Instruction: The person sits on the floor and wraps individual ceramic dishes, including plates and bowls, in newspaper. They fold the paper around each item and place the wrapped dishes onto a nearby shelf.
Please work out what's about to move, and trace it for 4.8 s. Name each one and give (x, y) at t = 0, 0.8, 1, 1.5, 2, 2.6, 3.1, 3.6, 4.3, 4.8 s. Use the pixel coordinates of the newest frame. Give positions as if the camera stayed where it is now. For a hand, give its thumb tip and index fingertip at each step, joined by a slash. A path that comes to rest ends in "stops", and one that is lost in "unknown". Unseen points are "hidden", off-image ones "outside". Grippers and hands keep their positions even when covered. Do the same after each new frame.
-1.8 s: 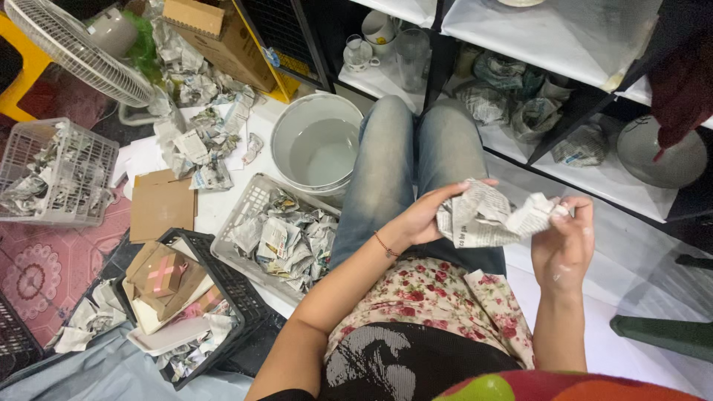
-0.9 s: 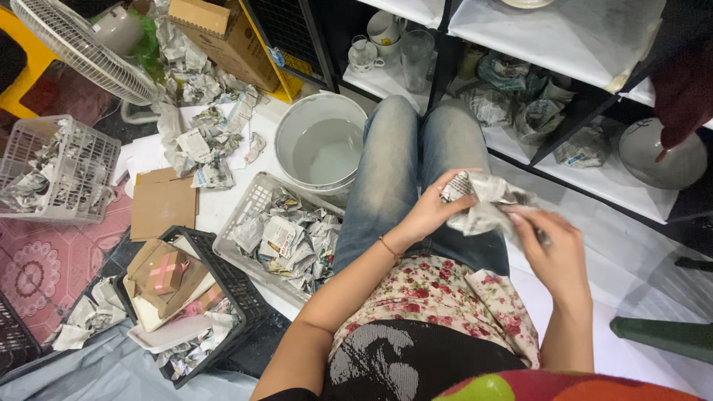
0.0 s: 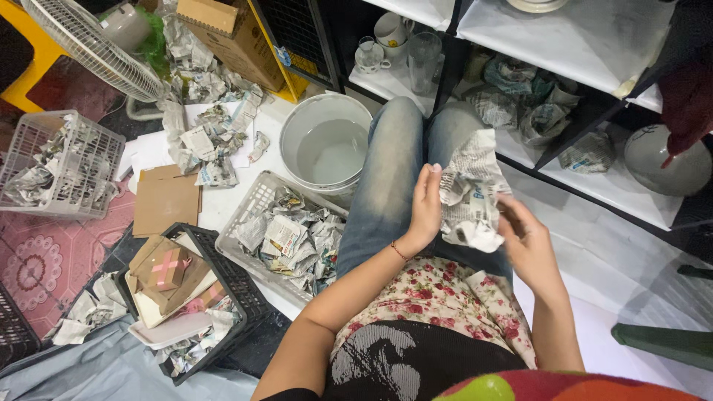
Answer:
crumpled newspaper sheet: (471, 192) (443, 178) (475, 144) (500, 86) (506, 89) (512, 80) (479, 131) (465, 147) (492, 185) (464, 206)
small white saucer: hidden (543, 109) (546, 57) outside outside outside hidden hidden hidden hidden
left hand: (436, 168)/(437, 186) (473, 141)/(475, 90) (505, 111)/(508, 43) (516, 45)/outside (526, 47)/(522, 25) (534, 37)/outside (481, 68)/(504, 78) (382, 135)/(424, 130) (432, 175)/(429, 157) (406, 185)/(414, 164)
right hand: (498, 221)/(496, 199) (562, 122)/(565, 127) (565, 67)/(569, 72) outside outside (563, 1)/(551, 4) (506, 149)/(519, 99) (521, 147)/(529, 135) (533, 190)/(534, 187) (527, 214)/(526, 218)

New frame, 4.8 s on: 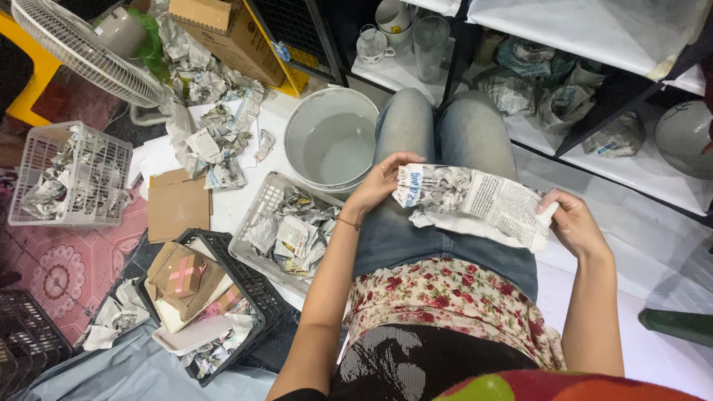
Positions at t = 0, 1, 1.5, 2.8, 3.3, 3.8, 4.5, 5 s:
crumpled newspaper sheet: (474, 200) (481, 208) (472, 198) (480, 202) (484, 205) (485, 211) (325, 193) (285, 235)
left hand: (410, 183)/(417, 162) (495, 220)/(506, 183) (488, 227)/(513, 189) (446, 197)/(462, 195) (483, 236)/(497, 194) (477, 230)/(488, 179) (306, 202)/(297, 187) (278, 248)/(264, 238)
right hand: (542, 204)/(541, 209) (545, 209)/(545, 219) (573, 205)/(569, 184) (485, 183)/(505, 179) (518, 190)/(523, 204) (511, 210)/(524, 204) (321, 176)/(329, 176) (285, 217)/(276, 209)

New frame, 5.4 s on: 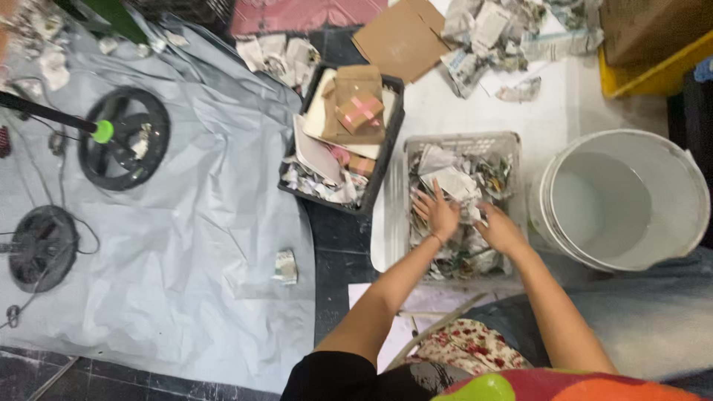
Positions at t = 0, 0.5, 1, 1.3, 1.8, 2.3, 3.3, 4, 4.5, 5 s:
left hand: (455, 202)/(432, 178) (552, 270)/(537, 263) outside outside outside outside outside outside outside outside
right hand: (475, 222)/(479, 204) (563, 259)/(545, 262) outside outside outside outside outside outside outside outside

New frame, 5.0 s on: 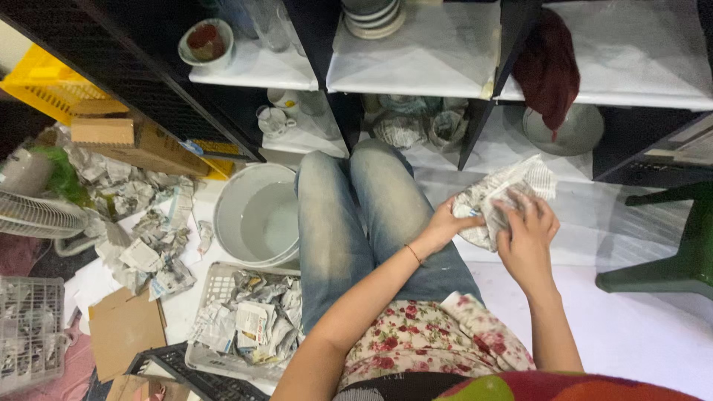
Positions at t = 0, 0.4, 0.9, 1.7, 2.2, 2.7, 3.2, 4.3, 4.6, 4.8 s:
newspaper sheet with blue headline: (499, 200) (499, 210) (510, 200) (471, 190) (398, 186) (396, 169) (405, 151) (401, 194) (406, 211) (405, 212)
blue and white floral plate: hidden hidden hidden (503, 222) (437, 100) (430, 76) (440, 88) (424, 65) stops
left hand: (483, 220)/(478, 199) (488, 228)/(482, 200) (472, 198)/(475, 197) (431, 173)/(440, 175) (420, 146)/(409, 151) (424, 119)/(411, 94) (428, 110)/(427, 90) (317, 184)/(354, 184) (360, 209)/(364, 204) (334, 208)/(336, 197)
right hand: (504, 232)/(495, 205) (507, 236)/(502, 225) (526, 233)/(533, 233) (532, 212)/(528, 211) (464, 107)/(453, 114) (446, 85)/(440, 93) (457, 93)/(446, 83) (427, 190)/(434, 175) (442, 201)/(443, 196) (475, 214)/(458, 205)

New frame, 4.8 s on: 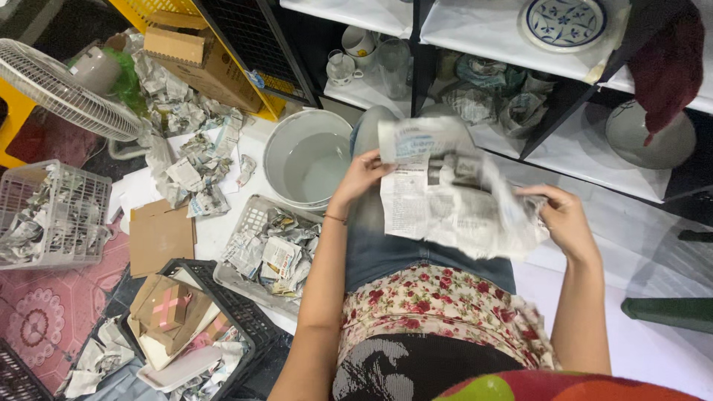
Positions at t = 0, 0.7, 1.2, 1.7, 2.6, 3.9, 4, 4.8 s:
newspaper sheet with blue headline: (457, 192) (447, 197) (470, 187) (482, 197) (481, 181) (449, 198) (447, 196) (457, 195)
left hand: (389, 169)/(394, 159) (399, 171)/(385, 134) (396, 175)/(365, 118) (473, 194)/(499, 144) (457, 208)/(470, 159) (431, 167)/(443, 168) (443, 178)/(449, 169) (425, 185)/(433, 174)
right hand: (537, 208)/(521, 195) (529, 198)/(513, 187) (512, 185)/(535, 169) (524, 181)/(540, 136) (502, 162)/(548, 96) (492, 200)/(456, 189) (489, 205)/(461, 189) (480, 195)/(477, 176)

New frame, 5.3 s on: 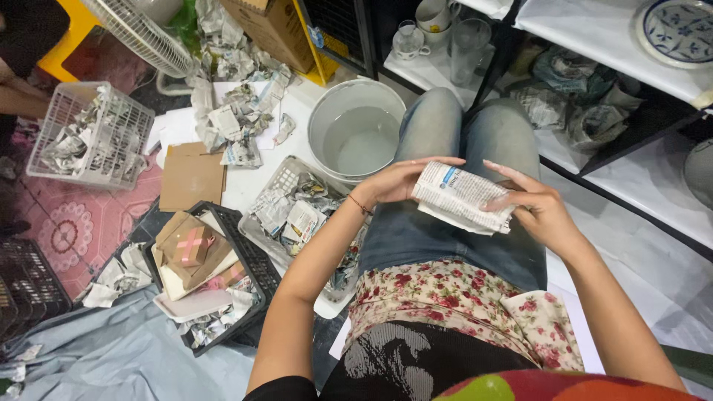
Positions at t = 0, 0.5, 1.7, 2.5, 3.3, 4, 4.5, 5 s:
newspaper sheet with blue headline: (463, 198) (453, 189) (304, 224) (297, 220) (338, 210) hidden hidden hidden
large white bowl: (702, 173) (702, 173) (702, 173) (702, 173) (702, 173) (682, 200) (669, 219) (672, 273)
left hand: (432, 162)/(460, 159) (449, 193)/(460, 158) (289, 230)/(285, 226) (324, 236)/(314, 223) (508, 205)/(506, 201) (625, 250)/(671, 231) (632, 245)/(659, 226) (624, 254)/(615, 257)
right hand: (508, 209)/(486, 205) (475, 183)/(483, 163) (321, 210)/(327, 197) (333, 234)/(319, 215) (537, 197)/(527, 189) (663, 261)/(647, 255) (701, 232)/(680, 228) (665, 310)/(644, 297)

